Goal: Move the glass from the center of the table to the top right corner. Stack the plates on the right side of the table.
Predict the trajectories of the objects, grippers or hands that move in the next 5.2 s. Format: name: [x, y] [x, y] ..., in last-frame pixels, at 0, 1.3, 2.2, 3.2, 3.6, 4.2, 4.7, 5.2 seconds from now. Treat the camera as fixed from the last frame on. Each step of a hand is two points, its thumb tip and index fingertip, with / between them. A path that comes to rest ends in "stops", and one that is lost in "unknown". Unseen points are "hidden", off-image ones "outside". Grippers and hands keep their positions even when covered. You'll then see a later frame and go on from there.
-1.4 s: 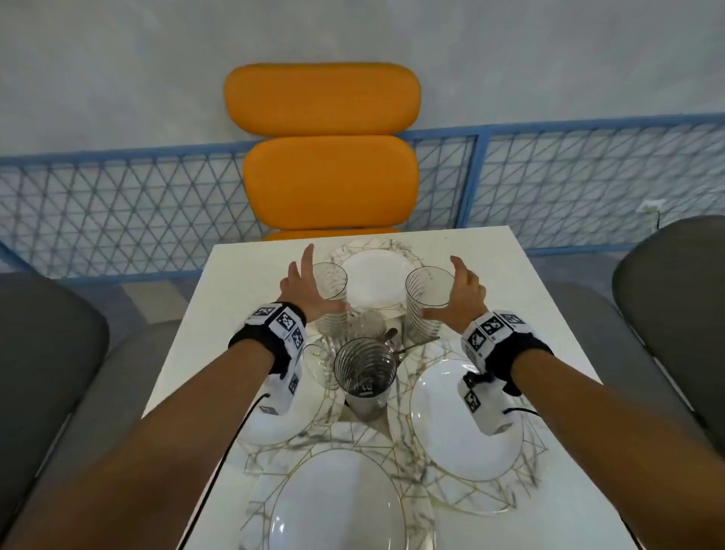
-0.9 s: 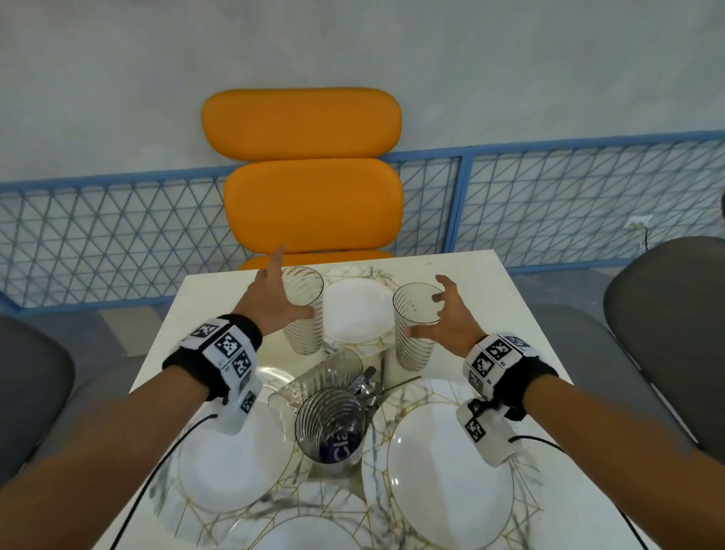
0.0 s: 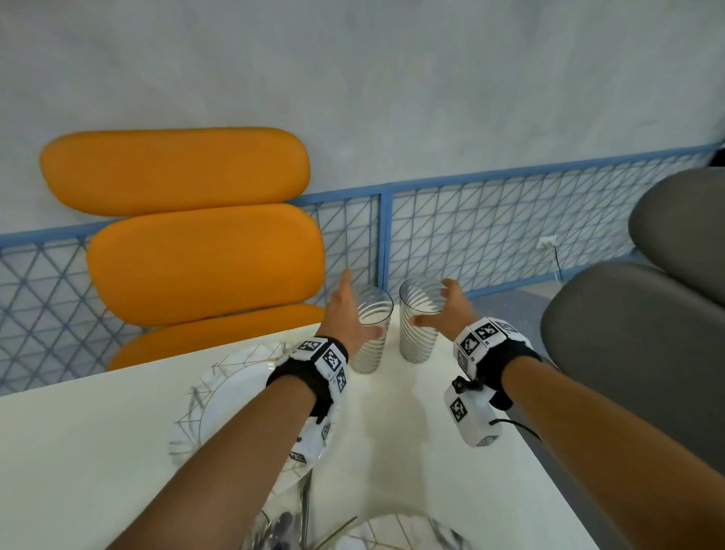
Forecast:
ribbed clear glass: [370, 329] [364, 299] stops
ribbed clear glass: [419, 320] [416, 293] stops
ribbed clear glass: [220, 532] [220, 532] [174, 509] [379, 372] [374, 368] [367, 348] stops
ribbed clear glass: outside outside outside [436, 369] [430, 360] [425, 339] stops
left hand: [387, 329]/[345, 268] [180, 454]/[200, 391] outside [347, 343]/[338, 337] [398, 390]/[338, 337] [388, 362]/[340, 327] [299, 474]/[282, 432] outside
right hand: [408, 321]/[444, 281] [354, 502]/[336, 438] outside [425, 395]/[454, 351] [411, 385]/[443, 344] [416, 359]/[441, 324] [423, 459]/[432, 423] outside/[436, 525]

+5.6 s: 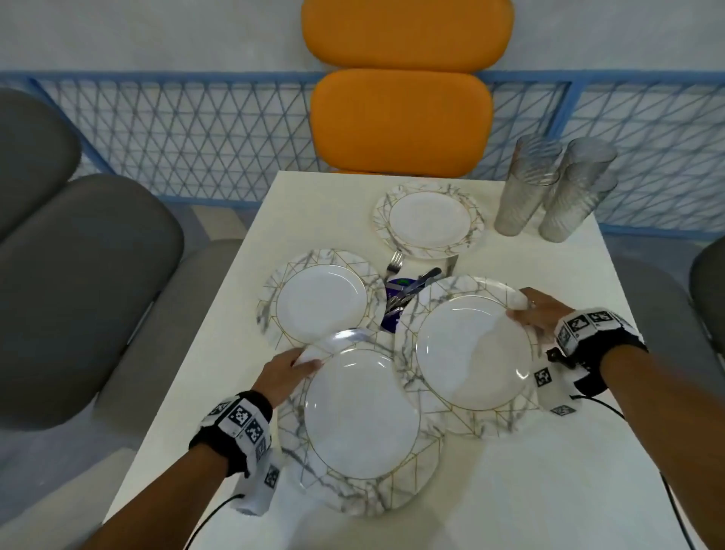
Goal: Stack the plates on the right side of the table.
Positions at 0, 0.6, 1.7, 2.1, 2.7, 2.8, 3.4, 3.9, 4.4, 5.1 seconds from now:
white marbled plate with gold lines: [360, 415] [348, 322] hidden hidden hidden hidden hidden hidden hidden hidden
white marbled plate with gold lines: [473, 353] [389, 313] [253, 303] [257, 301] [325, 292] hidden hidden hidden hidden hidden
white marbled plate with gold lines: [322, 303] [322, 303] [339, 309] [370, 266] [347, 271] [334, 272] [314, 278] [320, 282] hidden hidden
white marbled plate with gold lines: [429, 220] [429, 220] [429, 220] [429, 220] [429, 220] [429, 220] [424, 216] [401, 231] [453, 286] [561, 302]
left hand: [320, 358]/[318, 357] [292, 290]/[287, 288] [164, 288]/[163, 288] [169, 288]/[168, 291] [246, 259]/[243, 266] [261, 254]/[260, 259] [258, 268]/[255, 263] [269, 271]/[265, 266] [392, 252]/[391, 256] [496, 283]/[494, 291]
right hand: [508, 312]/[513, 307] [432, 287]/[440, 283] [363, 317]/[393, 290] [405, 234]/[409, 234] [392, 246]/[395, 246] [380, 250]/[379, 253] [435, 239]/[459, 234] [465, 233]/[463, 228] [512, 302]/[503, 306] [630, 329]/[625, 319]

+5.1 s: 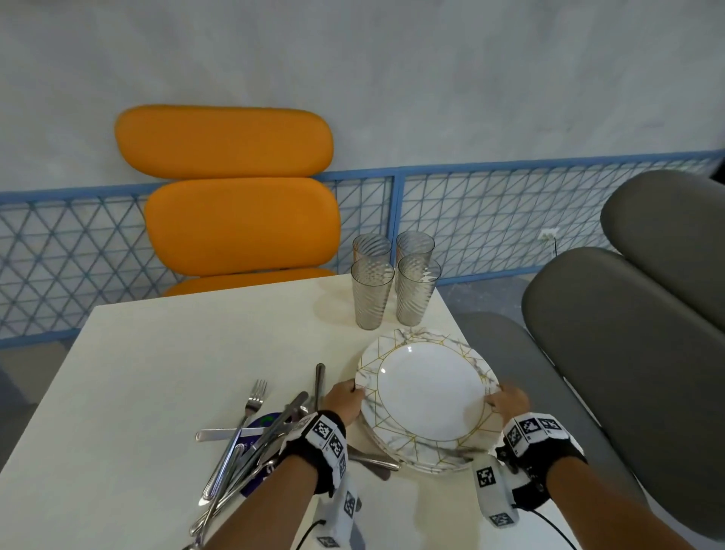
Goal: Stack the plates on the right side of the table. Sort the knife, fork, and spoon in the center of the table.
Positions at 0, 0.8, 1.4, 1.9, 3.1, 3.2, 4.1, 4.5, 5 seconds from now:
steel table knife: [227, 433] [227, 433] [227, 433] [211, 455] [127, 497] [116, 508] [135, 506] [144, 480] [156, 496]
steel table knife: [275, 426] [275, 426] [275, 426] [275, 426] [275, 426] [275, 426] [193, 454] [149, 466] hidden
steel table knife: [336, 500] [336, 500] [336, 500] [336, 500] [336, 500] [336, 500] [336, 500] [336, 500] [316, 495]
left hand: [366, 392]/[368, 397] [359, 402]/[360, 402] [227, 495]/[240, 483] outside/[149, 534] [124, 513]/[142, 509] [117, 515]/[139, 508] [146, 497]/[163, 505] [171, 490]/[184, 499] [180, 479]/[184, 488]
right hand: [493, 404]/[486, 394] [480, 399]/[485, 382] [325, 426]/[309, 425] [213, 449]/[211, 438] [244, 467]/[232, 448] [240, 466]/[231, 447] [202, 486]/[191, 492] outside/[158, 512] [306, 481]/[316, 454]

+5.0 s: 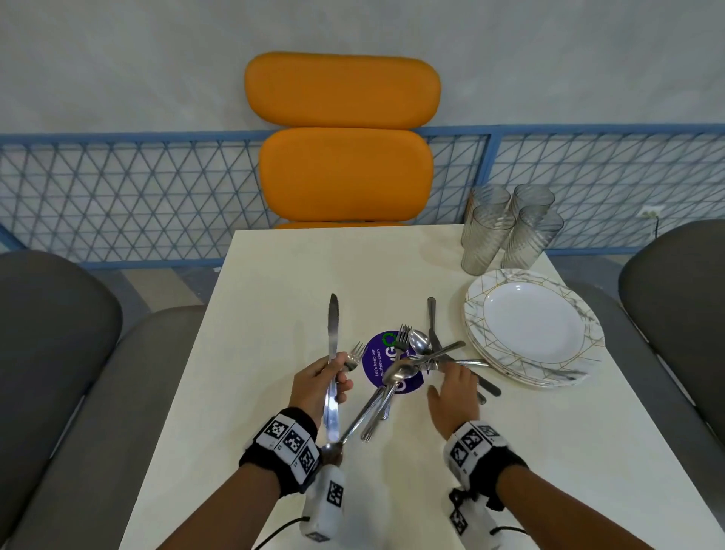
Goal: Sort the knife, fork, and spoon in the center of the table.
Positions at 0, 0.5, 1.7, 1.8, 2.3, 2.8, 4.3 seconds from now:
steel table knife: [332, 365] [323, 368] [347, 360] [340, 361] [299, 371] [310, 378] [330, 351]
steel table knife: [445, 392] [431, 384] [348, 371] [334, 347] hidden hidden hidden
steel table knife: [478, 379] [478, 379] [478, 379] hidden hidden hidden [336, 355]
steel spoon: [436, 356] [436, 356] [436, 356] [432, 353] [417, 344] hidden hidden
steel fork: [432, 323] [432, 323] [432, 323] [432, 323] [432, 323] [410, 341] [399, 310]
left hand: [345, 357]/[352, 363] [333, 368]/[341, 367] [343, 360]/[360, 371] [339, 358]/[355, 364] [301, 365]/[314, 369] [322, 376]/[327, 377] [331, 354]/[352, 356]
right hand: [432, 383]/[438, 365] [426, 381]/[427, 382] [393, 368]/[378, 361] [430, 352]/[424, 341] [435, 354]/[439, 348] [407, 359]/[409, 356] [320, 343]/[336, 352]

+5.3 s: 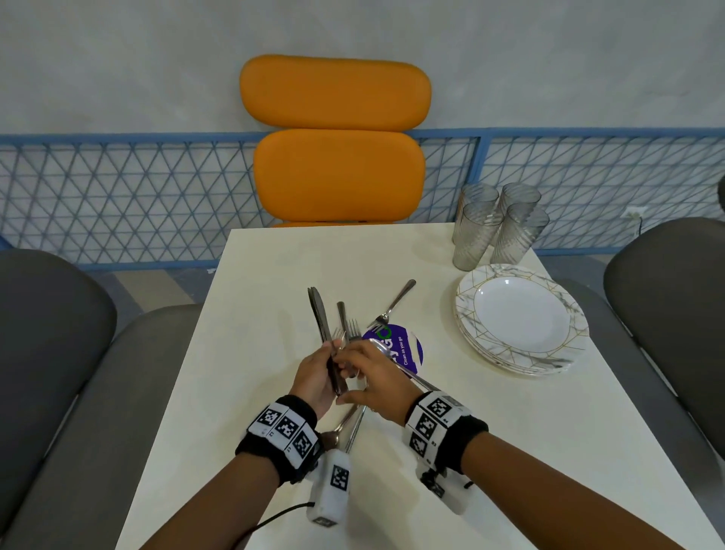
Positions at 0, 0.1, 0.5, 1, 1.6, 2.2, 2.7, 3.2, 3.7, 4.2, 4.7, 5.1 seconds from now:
steel table knife: [325, 338] [329, 337] [349, 333] [380, 327] [421, 322] [438, 331] [440, 335] stops
steel spoon: hidden hidden hidden hidden [403, 368] [403, 368] [403, 368] [394, 360] [336, 350] [301, 354] [307, 368] [310, 359]
steel spoon: [358, 404] [358, 404] [358, 404] [358, 404] [358, 404] [358, 404] [358, 404] [358, 404] [357, 408] [357, 411] [314, 361] hidden
steel fork: [328, 351] [328, 351] [328, 351] [328, 351] [328, 351] [332, 334] [324, 341] [311, 346] [299, 347] [281, 349] stops
left hand: [330, 340]/[346, 343] [332, 340]/[348, 344] [359, 336]/[373, 340] [392, 338]/[405, 346] [425, 332]/[438, 346] [336, 349]/[344, 354] [330, 363]/[338, 365] [324, 378]/[332, 371] [343, 351]/[357, 359] [302, 359]/[311, 357] [309, 366]/[324, 367] [306, 355]/[321, 367]
right hand: [335, 399]/[332, 354] [336, 400]/[335, 357] [366, 369]/[368, 363] [396, 363]/[395, 366] [432, 361]/[437, 374] [454, 359]/[456, 358] [446, 362]/[458, 358] [407, 373]/[413, 358] [343, 369]/[340, 375] [361, 402]/[367, 379] [319, 353]/[322, 373] [309, 350]/[313, 375]

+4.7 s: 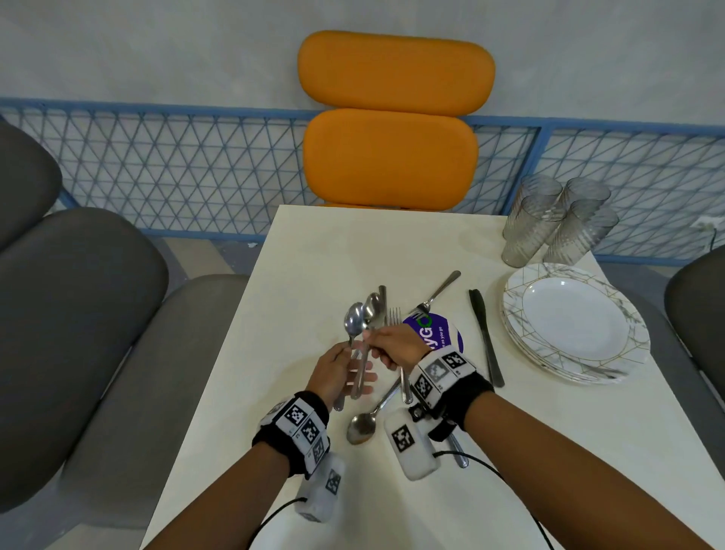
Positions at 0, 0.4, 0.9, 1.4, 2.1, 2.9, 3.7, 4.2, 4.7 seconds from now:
steel spoon: [383, 306] [383, 306] [383, 306] [383, 306] [383, 306] [383, 303] [385, 324] hidden hidden
steel spoon: [376, 409] [376, 409] [369, 425] [352, 336] hidden hidden hidden hidden hidden
steel spoon: [349, 346] [354, 338] [327, 341] [320, 338] [344, 331] [324, 334] [373, 334] [389, 337] [398, 322]
left hand: [351, 344]/[365, 347] [350, 333]/[364, 347] [325, 344]/[339, 342] [321, 339]/[331, 333] [347, 324]/[357, 327] [329, 336]/[336, 335] [375, 328]/[388, 330] [389, 330]/[407, 333] [392, 326]/[397, 348]
right hand: [363, 333]/[365, 352] [353, 328]/[355, 354] [369, 419]/[360, 412] [347, 322]/[351, 320] [375, 313]/[383, 320] [412, 296]/[423, 310] [393, 284]/[397, 288] [411, 286]/[403, 299] [402, 293]/[401, 314]

